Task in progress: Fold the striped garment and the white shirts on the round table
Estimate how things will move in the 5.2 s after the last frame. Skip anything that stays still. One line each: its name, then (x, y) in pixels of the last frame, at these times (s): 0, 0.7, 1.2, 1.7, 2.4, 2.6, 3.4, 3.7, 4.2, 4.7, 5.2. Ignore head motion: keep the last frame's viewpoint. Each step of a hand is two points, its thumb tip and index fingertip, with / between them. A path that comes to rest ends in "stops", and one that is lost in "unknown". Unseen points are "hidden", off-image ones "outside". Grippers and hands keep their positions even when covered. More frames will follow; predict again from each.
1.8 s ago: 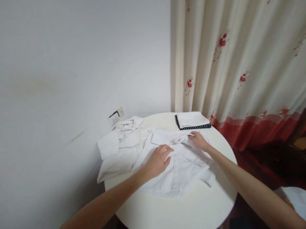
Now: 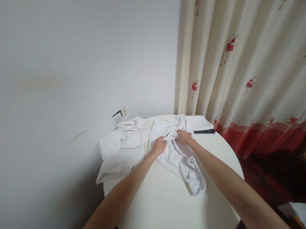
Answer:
white button-up shirt: (176, 149) (173, 148) (174, 145) stops
left hand: (164, 140)/(166, 140) (128, 150)/(125, 139) (167, 168)/(177, 166) (167, 157)/(166, 147) (166, 158)/(169, 161) (164, 158)/(167, 160) (166, 162)/(170, 164) (166, 160)/(169, 163) (167, 161)/(170, 164) (162, 157)/(164, 158) (173, 180)/(180, 169)
right hand: (177, 138)/(177, 133) (223, 150)/(222, 143) (198, 154)/(196, 151) (202, 152)/(199, 152) (191, 174)/(187, 164) (191, 170)/(187, 164) (192, 168)/(186, 163) (192, 169)/(187, 164) (192, 168)/(187, 165) (192, 166)/(193, 171) (194, 159)/(197, 167)

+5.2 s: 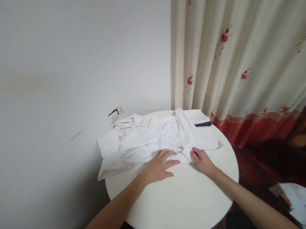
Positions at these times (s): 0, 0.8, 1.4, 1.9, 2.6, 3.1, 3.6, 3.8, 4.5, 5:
white button-up shirt: (172, 138) (171, 138) (174, 155) (178, 164) (174, 156) (175, 153) (176, 155) (176, 156) (177, 155) (175, 153)
left hand: (172, 172)/(178, 161) (165, 155)/(166, 154) (171, 202)/(174, 199) (157, 131)/(159, 130) (152, 118)/(154, 114) (150, 115)/(150, 110) (159, 117)/(160, 116) (162, 118)/(163, 115) (165, 114)/(165, 113) (173, 122)/(173, 118)
right hand: (191, 152)/(195, 158) (190, 161)/(184, 150) (204, 186)/(199, 189) (195, 126)/(194, 126) (187, 112)/(188, 109) (195, 109)/(196, 105) (183, 114)/(181, 113) (183, 112)/(183, 111) (185, 108)/(186, 110) (178, 114)/(177, 111)

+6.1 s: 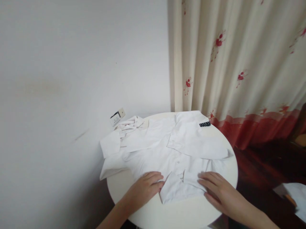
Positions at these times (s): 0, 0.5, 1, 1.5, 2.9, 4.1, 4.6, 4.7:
white button-up shirt: (175, 156) (176, 157) (178, 164) stops
left hand: (160, 186)/(164, 185) (154, 188)/(157, 189) (148, 204)/(154, 204) (134, 190)/(141, 194) (146, 143)/(145, 140) (151, 147)/(156, 145) (161, 141)/(156, 130) (160, 143)/(159, 133)
right hand: (207, 193)/(197, 184) (208, 193)/(205, 197) (213, 212)/(212, 215) (220, 197)/(217, 200) (188, 157)/(185, 160) (184, 123)/(183, 126) (173, 127)/(173, 128) (186, 125)/(185, 127)

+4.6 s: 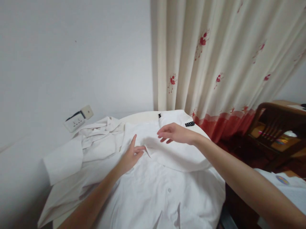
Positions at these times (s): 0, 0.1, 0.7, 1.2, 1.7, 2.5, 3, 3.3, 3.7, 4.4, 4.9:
left hand: (142, 150)/(136, 136) (142, 153)/(140, 139) (141, 130)/(141, 129) (130, 109)/(129, 107) (122, 122)/(120, 123) (131, 135)/(130, 132) (137, 136)/(134, 134) (134, 133)/(130, 131) (138, 139)/(136, 137) (138, 140)/(138, 137) (136, 135)/(133, 133)
right hand: (159, 135)/(159, 135) (174, 131)/(173, 132) (222, 172)/(209, 167) (215, 175)/(200, 165) (198, 147)/(195, 149) (202, 151)/(202, 150) (219, 183)/(222, 186) (223, 182)/(223, 186) (226, 186)/(228, 191) (199, 144)/(202, 147) (197, 148)/(199, 150)

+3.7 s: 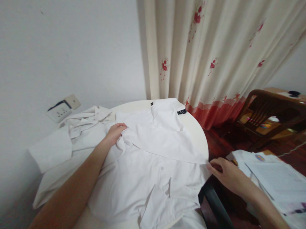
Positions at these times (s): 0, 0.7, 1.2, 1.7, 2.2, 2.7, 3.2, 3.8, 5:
right hand: (208, 164)/(210, 168) (187, 130)/(191, 132) (186, 134)/(188, 135) (191, 134)/(190, 133) (203, 161)/(207, 162) (204, 152)/(205, 151) (184, 132)/(185, 132) (200, 155)/(202, 160) (209, 172)/(202, 162)

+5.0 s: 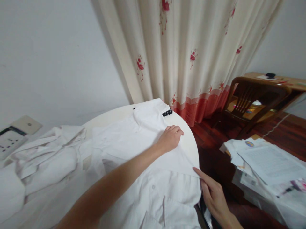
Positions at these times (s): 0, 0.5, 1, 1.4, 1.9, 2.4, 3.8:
left hand: (180, 136)/(183, 137) (186, 152)/(187, 138) (168, 143)/(165, 131) (123, 135)/(123, 129) (110, 132)/(110, 134) (132, 137)/(133, 129) (154, 155)/(155, 142)
right hand: (203, 182)/(194, 171) (203, 188)/(194, 181) (197, 163)/(193, 154) (169, 153)/(163, 144) (176, 136)/(177, 139) (163, 148)/(160, 139) (169, 159)/(164, 146)

